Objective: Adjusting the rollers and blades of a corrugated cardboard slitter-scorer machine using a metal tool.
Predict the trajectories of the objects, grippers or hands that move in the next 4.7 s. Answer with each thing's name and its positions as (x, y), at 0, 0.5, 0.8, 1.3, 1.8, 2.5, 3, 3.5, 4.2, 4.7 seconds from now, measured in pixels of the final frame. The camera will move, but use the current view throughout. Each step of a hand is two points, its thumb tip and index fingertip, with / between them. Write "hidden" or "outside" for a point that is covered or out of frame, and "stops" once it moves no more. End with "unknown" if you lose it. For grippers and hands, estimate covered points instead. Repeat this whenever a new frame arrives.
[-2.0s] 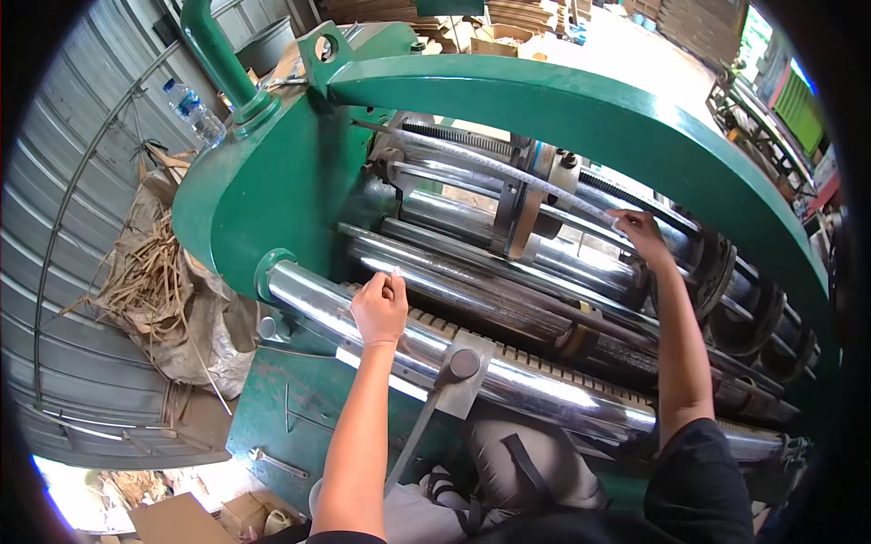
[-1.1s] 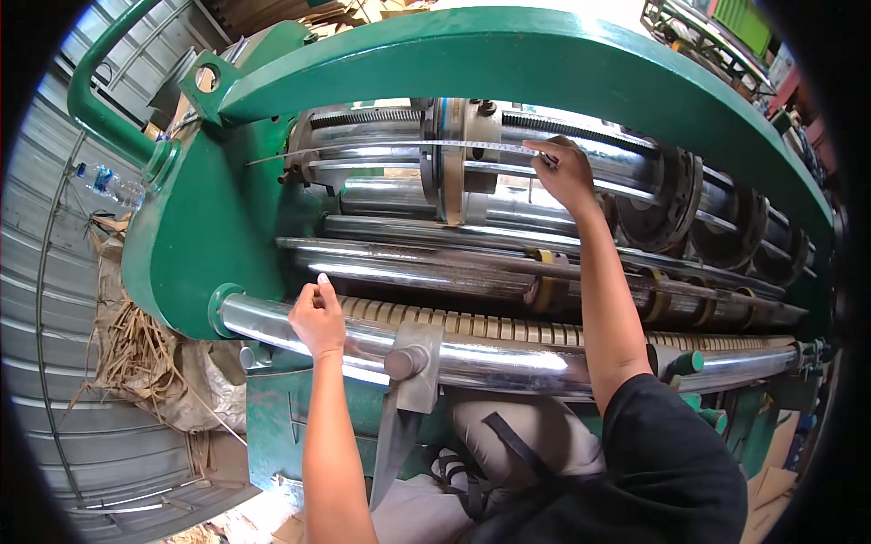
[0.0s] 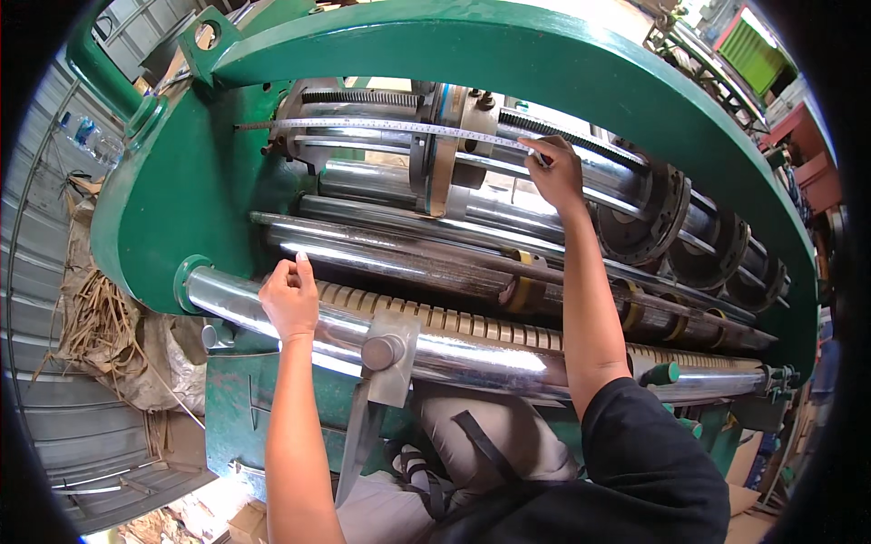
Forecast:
tape measure: (540, 156) (542, 154) (542, 156) (544, 154) (544, 156) (544, 156) (544, 156) (543, 169) (462, 292) (437, 310)
right hand: (532, 157)/(522, 141) (534, 156)/(524, 138) (533, 157)/(524, 140) (534, 156)/(525, 139) (535, 156)/(525, 139) (534, 157)/(525, 140) (534, 157)/(524, 139) (535, 172)/(526, 159) (457, 292)/(431, 254) (426, 300)/(401, 231)

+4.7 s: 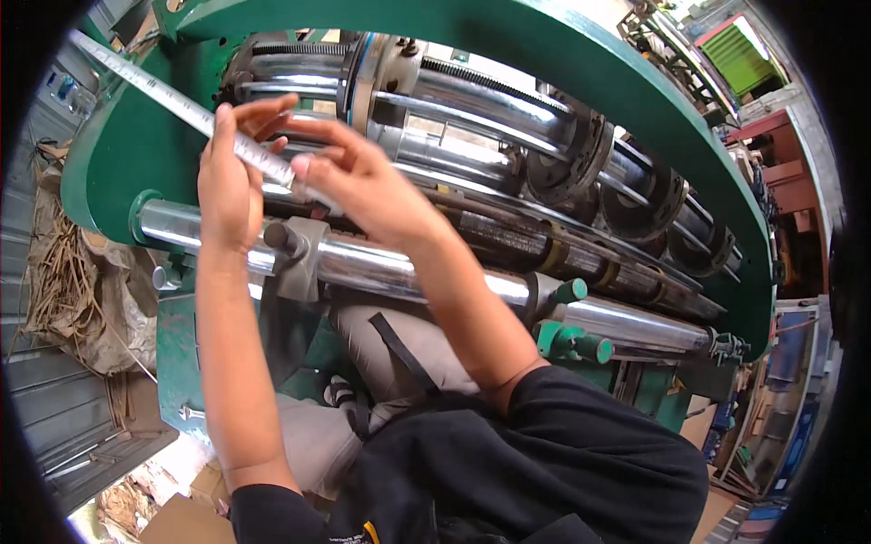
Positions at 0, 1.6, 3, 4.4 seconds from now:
tape measure: (316, 188) (623, 20) hidden hidden
metal T-handle wrench: hidden hidden (630, 186) (496, 186)
left hand: (216, 109)/(265, 103) (266, 365)/(265, 372) (491, 189)/(494, 182) (462, 225)/(458, 218)
right hand: (297, 168)/(293, 128) (619, 13)/(604, 12) (761, 193)/(724, 165) (499, 197)/(503, 192)

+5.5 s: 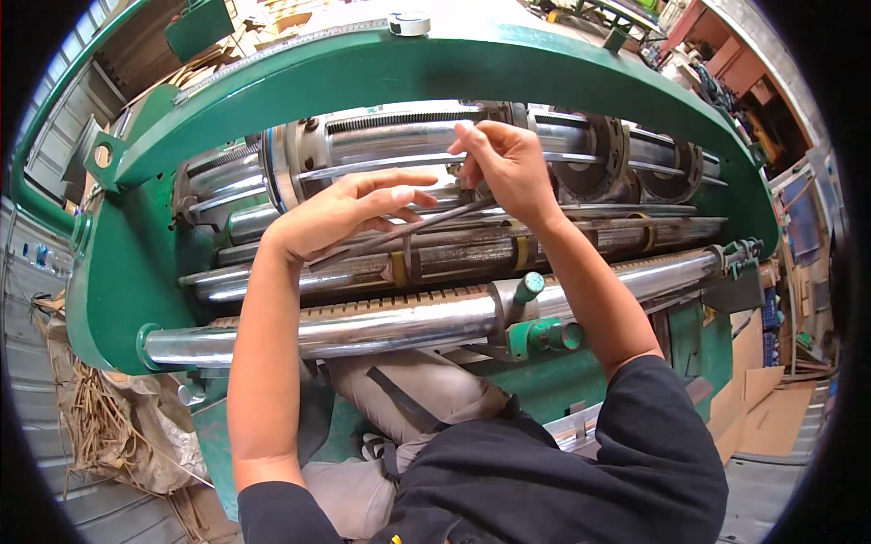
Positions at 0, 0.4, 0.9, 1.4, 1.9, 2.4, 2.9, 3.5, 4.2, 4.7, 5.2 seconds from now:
metal T-handle wrench: (408, 228) (400, 187) (394, 178) (384, 154) (428, 200) (438, 192) (448, 133) (416, 156) (402, 151) (410, 139) (408, 138)
left hand: (416, 201)/(437, 189) (410, 164)/(429, 179) (395, 152)/(410, 165) (412, 142)/(425, 149) (422, 272)/(398, 256) (386, 305)/(377, 303) (385, 310)/(380, 304) (386, 315)/(377, 305) (384, 314)/(377, 304) (384, 314)/(376, 301) (420, 148)/(392, 109)
right hand: (463, 128)/(453, 155) (470, 88)/(444, 121) (458, 61)/(436, 88) (322, 85)/(331, 100) (431, 196)/(407, 176) (424, 131)/(399, 130) (474, 74)/(426, 71) (431, 107)/(385, 109) (413, 90)/(375, 97) (408, 86)/(379, 95) (462, 131)/(440, 114)

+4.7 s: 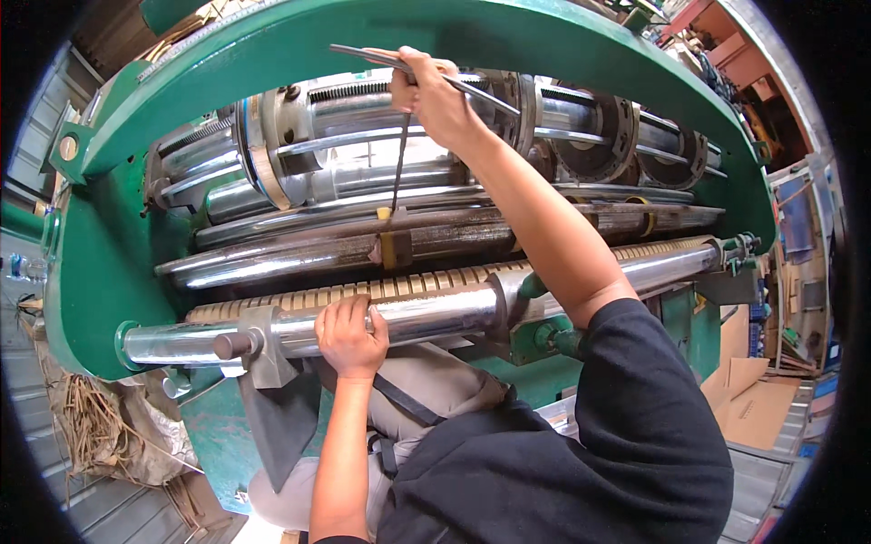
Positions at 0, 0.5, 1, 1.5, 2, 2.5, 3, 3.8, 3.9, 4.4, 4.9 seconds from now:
metal T-handle wrench: (407, 112) (405, 111) (416, 99) (448, 85) (418, 110) (413, 116) (241, 329) (270, 379) (269, 386) (261, 415) (260, 419)
left hand: (376, 308)/(366, 293) (419, 123)/(386, 76) (415, 86)/(388, 76) (431, 101)/(402, 110) (479, 141)/(463, 128) (353, 289)/(329, 266) (336, 280)/(323, 286) (319, 276)/(321, 294) (314, 284)/(317, 302) stops
right hand: (408, 51)/(372, 61) (469, 104)/(444, 84) (425, 91)/(439, 81) (470, 52)/(482, 49) (426, 102)/(402, 85) (400, 42)/(381, 31) (183, 384)/(154, 372) (389, 213)/(395, 216) (382, 220)/(389, 223) (387, 217)/(392, 221) (396, 214)/(399, 217)

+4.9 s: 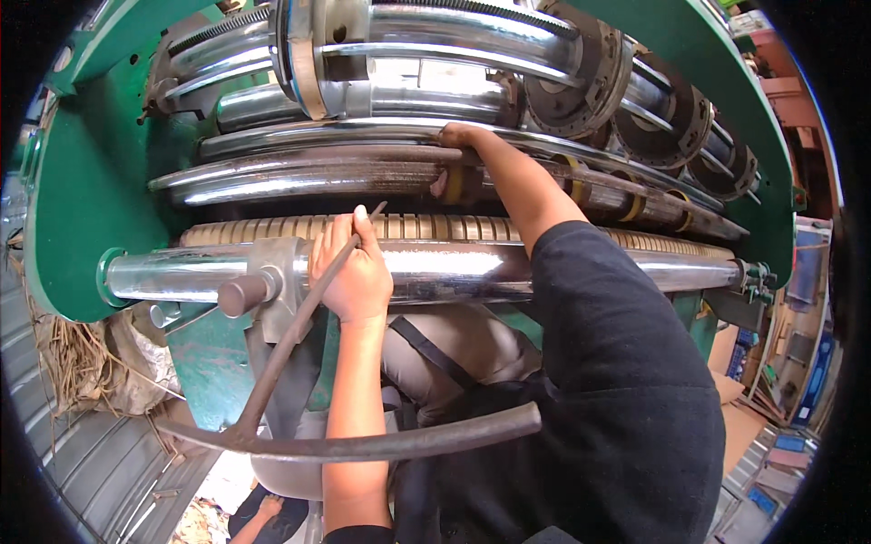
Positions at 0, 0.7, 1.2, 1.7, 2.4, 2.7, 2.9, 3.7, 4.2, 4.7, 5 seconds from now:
metal T-handle wrench: (272, 374) (324, 233) (500, 136) (463, 171) (460, 186) (470, 189) (474, 195) (496, 163) (508, 158) (514, 146) (515, 142)
left hand: (368, 210)/(362, 228) (403, 196)/(388, 208) (468, 184)/(458, 182) (464, 195)/(460, 184) (463, 198)/(461, 186) (470, 204)/(468, 195) (467, 208)/(466, 198) (510, 164)/(480, 135) (528, 176)/(473, 161) (527, 162)/(475, 156) (534, 159)/(479, 153)
right hand: (445, 141)/(446, 146) (463, 99)/(469, 93) (545, 190)/(545, 165) (494, 199)/(484, 173) (487, 207)/(482, 187) (508, 213)/(499, 196) (516, 218)/(508, 202) (507, 182)/(517, 173) (522, 171)/(534, 157) (521, 155)/(532, 145) (523, 149)/(538, 145)

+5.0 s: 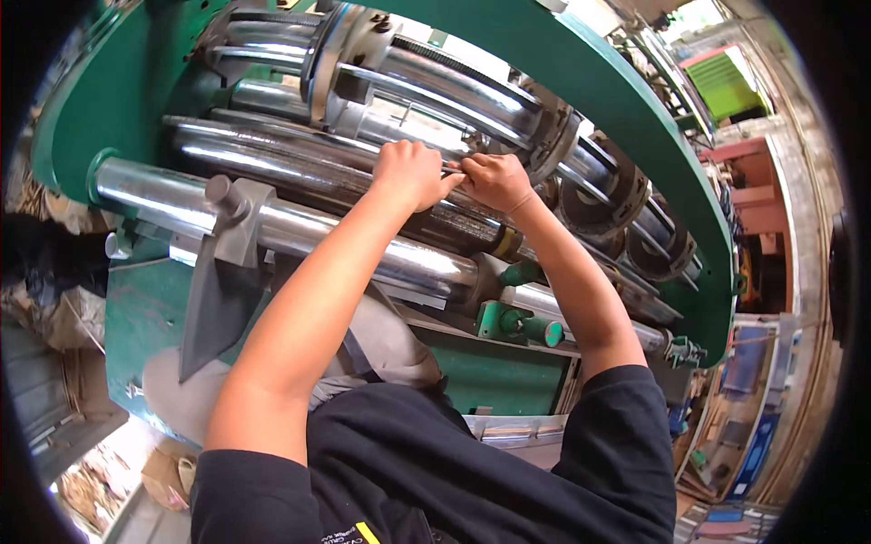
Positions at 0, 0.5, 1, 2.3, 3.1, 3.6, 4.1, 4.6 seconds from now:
metal T-handle wrench: (450, 167) (456, 170) (455, 183) (480, 130) (461, 122) (462, 123) (454, 119) (440, 131)
left hand: (461, 180)/(421, 171) (455, 178)/(433, 185) (471, 188)/(470, 196) (324, 198)/(313, 209) (316, 210)/(315, 218) (311, 218)/(311, 228) stops
right hand: (455, 175)/(469, 174) (437, 137)/(455, 139) (458, 175)/(453, 135) (544, 58)/(481, 71) (472, 94)/(436, 100) (474, 106)/(439, 107) (468, 109)/(435, 107) (442, 128)/(417, 117)

